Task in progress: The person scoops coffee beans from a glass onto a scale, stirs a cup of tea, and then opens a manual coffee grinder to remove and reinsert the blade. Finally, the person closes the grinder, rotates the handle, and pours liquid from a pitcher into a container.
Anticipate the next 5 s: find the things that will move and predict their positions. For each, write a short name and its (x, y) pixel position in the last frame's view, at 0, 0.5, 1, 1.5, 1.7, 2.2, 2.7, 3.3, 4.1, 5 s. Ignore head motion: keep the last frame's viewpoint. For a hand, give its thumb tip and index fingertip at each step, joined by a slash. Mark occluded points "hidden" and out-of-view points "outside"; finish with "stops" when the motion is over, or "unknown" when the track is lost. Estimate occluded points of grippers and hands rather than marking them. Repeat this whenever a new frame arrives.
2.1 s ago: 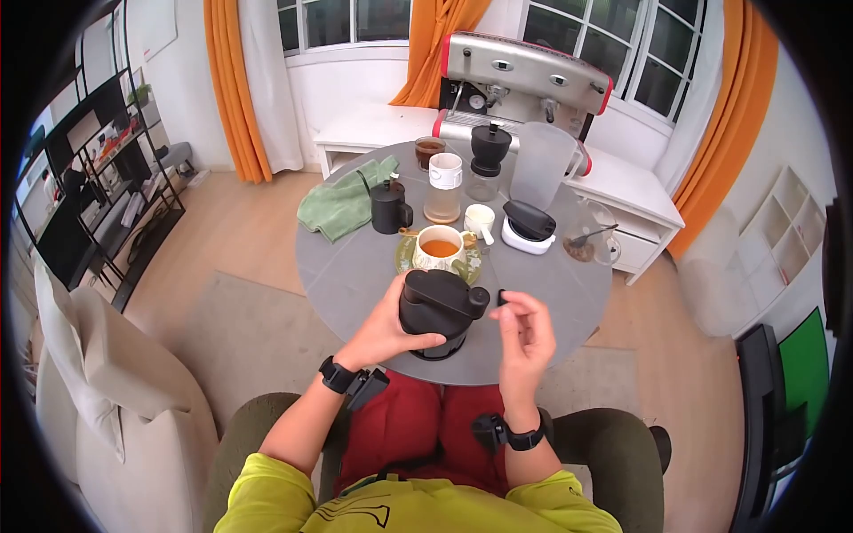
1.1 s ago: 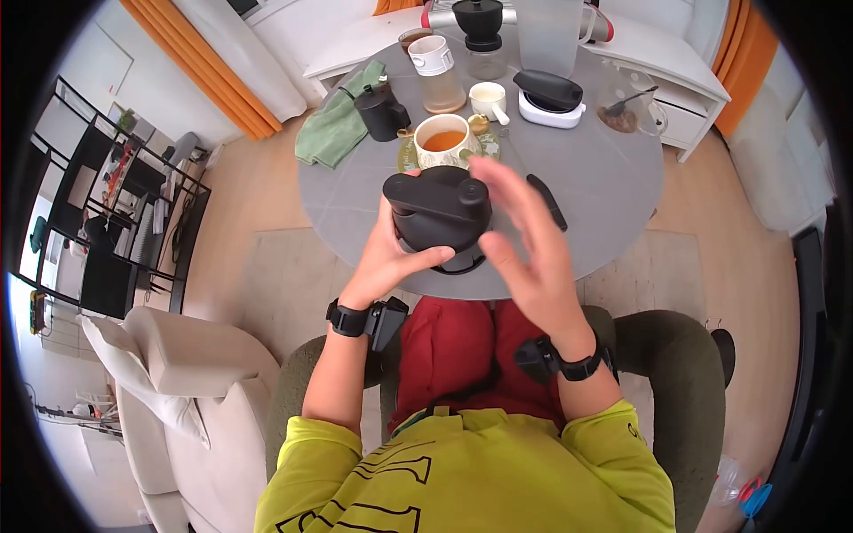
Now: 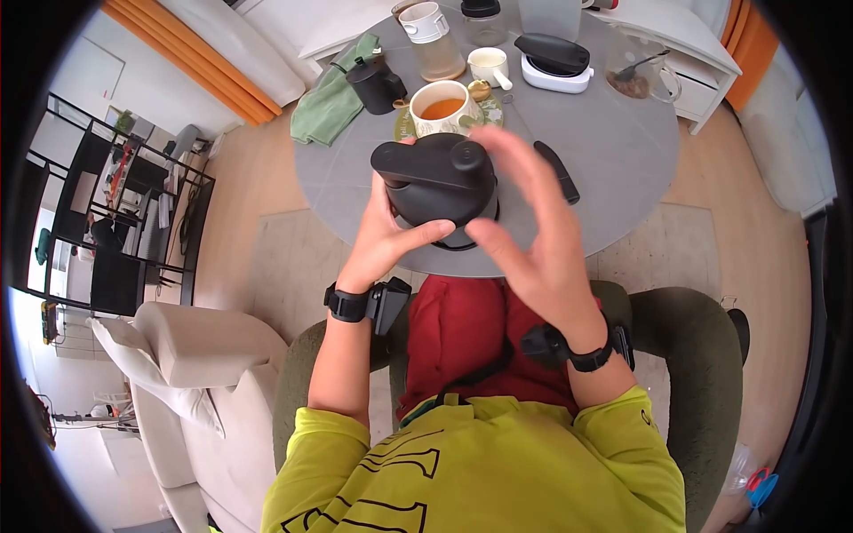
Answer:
smoky transparent grinder bowl: (461, 235) (465, 233) (469, 229) (468, 231) (468, 232) (474, 231) (471, 228) (468, 229) (464, 230) (436, 244)
right hand: (501, 195)/(507, 151) (505, 208)/(509, 161) (534, 211)/(532, 172) (487, 216)/(510, 135) (497, 245)/(512, 174) (512, 216)/(531, 149) (488, 222)/(500, 157) (515, 217)/(529, 147) (478, 234)/(496, 148) (525, 207)/(544, 144)

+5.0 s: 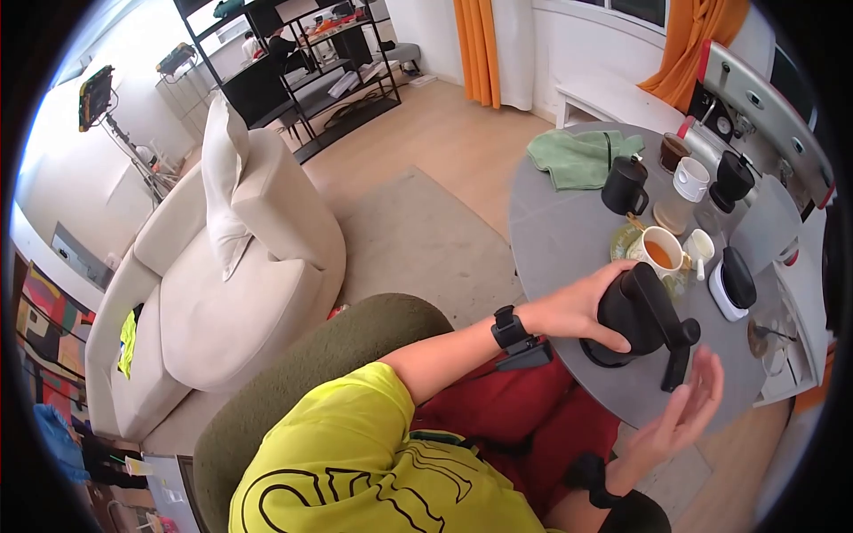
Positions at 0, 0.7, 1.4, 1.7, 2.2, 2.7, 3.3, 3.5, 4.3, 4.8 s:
black grinder lid with crank handle: (642, 309) (643, 309) (644, 313) (646, 313) (655, 263) (559, 202) (573, 219) stops
smoky transparent grinder bowl: (606, 350) (605, 351) (603, 343) (603, 344) (626, 331) (628, 318) (629, 318) (628, 319) (622, 315) (618, 315)
left hand: (624, 351)/(641, 265) (621, 350)/(640, 265) (632, 313)/(645, 275) (639, 309)/(649, 269) (644, 250)/(648, 230) (548, 185)/(548, 173) (563, 218)/(559, 204) (563, 224)/(557, 192) (605, 356)/(630, 262) (603, 352)/(626, 263)
right hand: (682, 382)/(713, 353) (682, 388)/(719, 359) (601, 349)/(676, 314) (601, 350)/(672, 318) (607, 351)/(669, 323) (601, 348)/(675, 314) (600, 347)/(673, 313) (601, 348)/(676, 313) (648, 329)/(640, 307) (628, 322)/(632, 305)

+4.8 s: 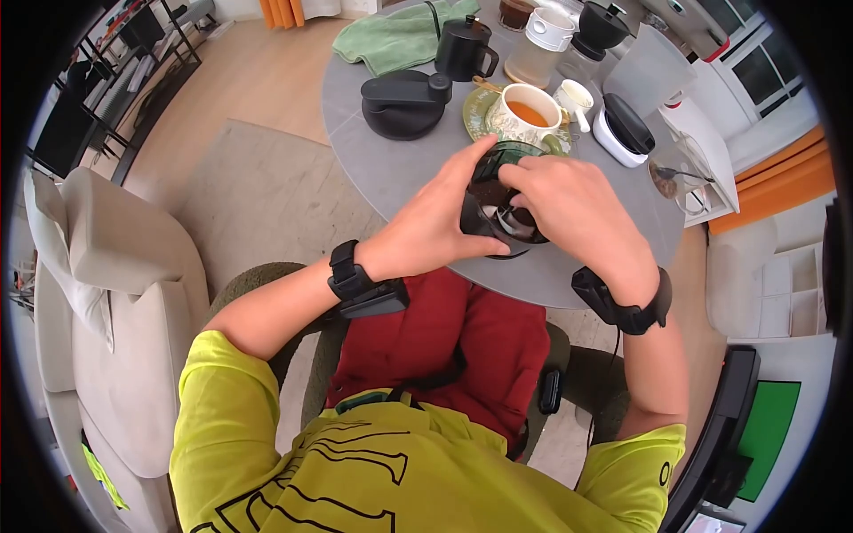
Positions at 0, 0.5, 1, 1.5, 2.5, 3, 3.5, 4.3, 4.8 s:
left hand: (501, 250)/(494, 134) (499, 250)/(491, 134) (501, 252)/(486, 136) (385, 114)/(380, 64) (469, 231)/(492, 110) (487, 239)/(490, 138) stops

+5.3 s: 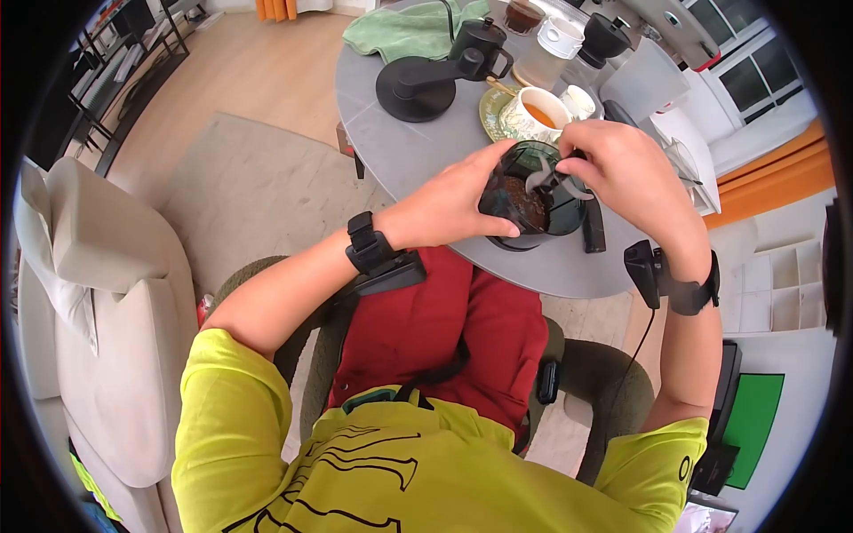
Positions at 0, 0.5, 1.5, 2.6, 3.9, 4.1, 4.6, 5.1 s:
smoky transparent grinder bowl: (532, 195) (529, 201) (532, 202) (591, 251) (574, 264) (589, 253) (574, 261) (563, 267)
curved metal blade with black shaft: (556, 180) (465, 134) (461, 139) (473, 138) stops
left hand: (515, 233)/(513, 141) (514, 234)/(520, 141) (516, 234)/(520, 142) (543, 292)/(579, 189) (519, 283)/(573, 184) (508, 285)/(568, 181) unknown
right hand: (570, 165)/(578, 151) (453, 109)/(469, 100) (477, 122)/(485, 111) (551, 300)/(633, 239) (534, 313)/(621, 244) (551, 298)/(633, 251) (543, 313)/(627, 245) (528, 317)/(605, 246)

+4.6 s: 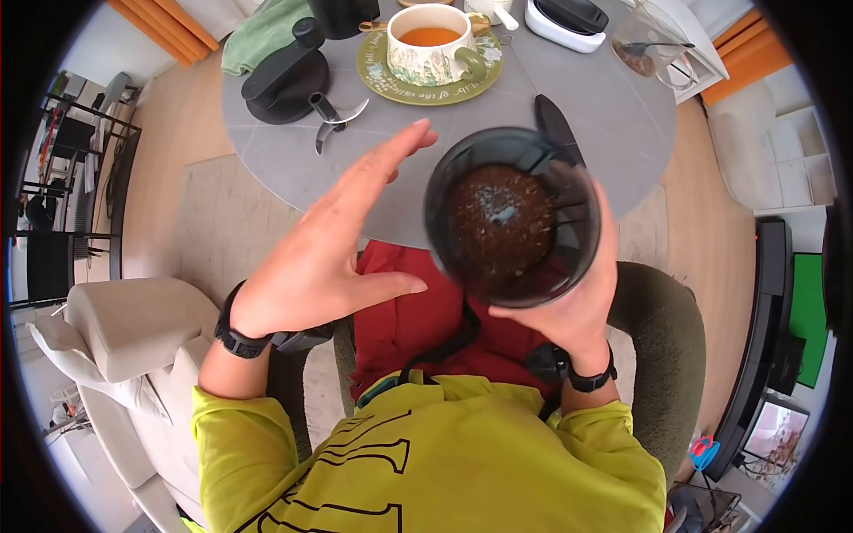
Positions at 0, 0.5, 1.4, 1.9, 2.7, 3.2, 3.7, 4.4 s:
smoky transparent grinder bowl: (512, 217) (484, 240) (483, 243) (505, 234) (492, 278) (485, 172) (453, 154) (454, 161)
curved metal blade with black shaft: (329, 117) (329, 117) (329, 117) (329, 117) (329, 117) (329, 117) (330, 114) (456, 138)
right hand: (484, 302)/(591, 169) (462, 312)/(552, 182) (464, 325)/(553, 179) (475, 322)/(578, 173) (463, 359)/(582, 197) (458, 258)/(546, 133) (440, 230)/(514, 113) (437, 233)/(506, 114)

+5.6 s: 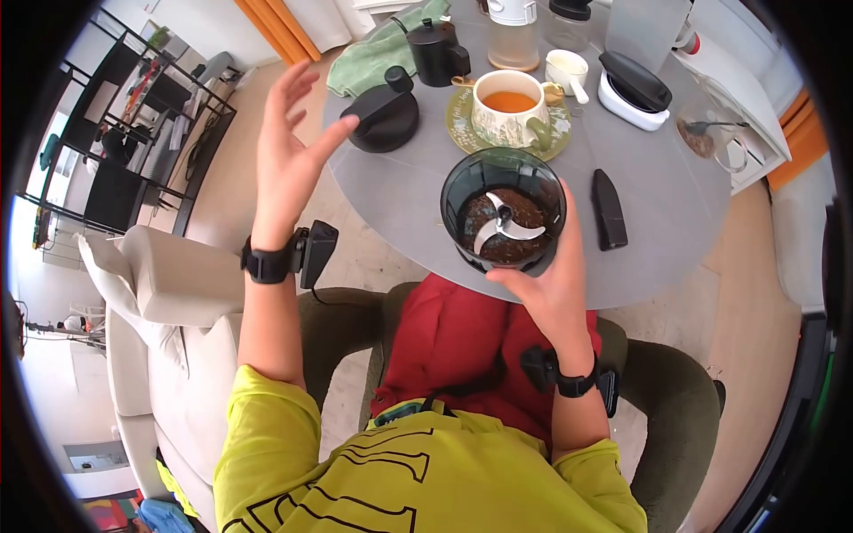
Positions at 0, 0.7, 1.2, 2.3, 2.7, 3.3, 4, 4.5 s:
black grinder lid with crank handle: (381, 116) (381, 106) (524, 194) (518, 203) stops
smoky transparent grinder bowl: (503, 211) (503, 210) (518, 262) stops
left hand: (355, 119)/(309, 63) (359, 114)/(351, 95) (476, 202)/(476, 141) (479, 205)/(490, 136) (469, 200)/(481, 135) (474, 207)/(499, 163) (475, 199)/(491, 144) (481, 199)/(490, 149)

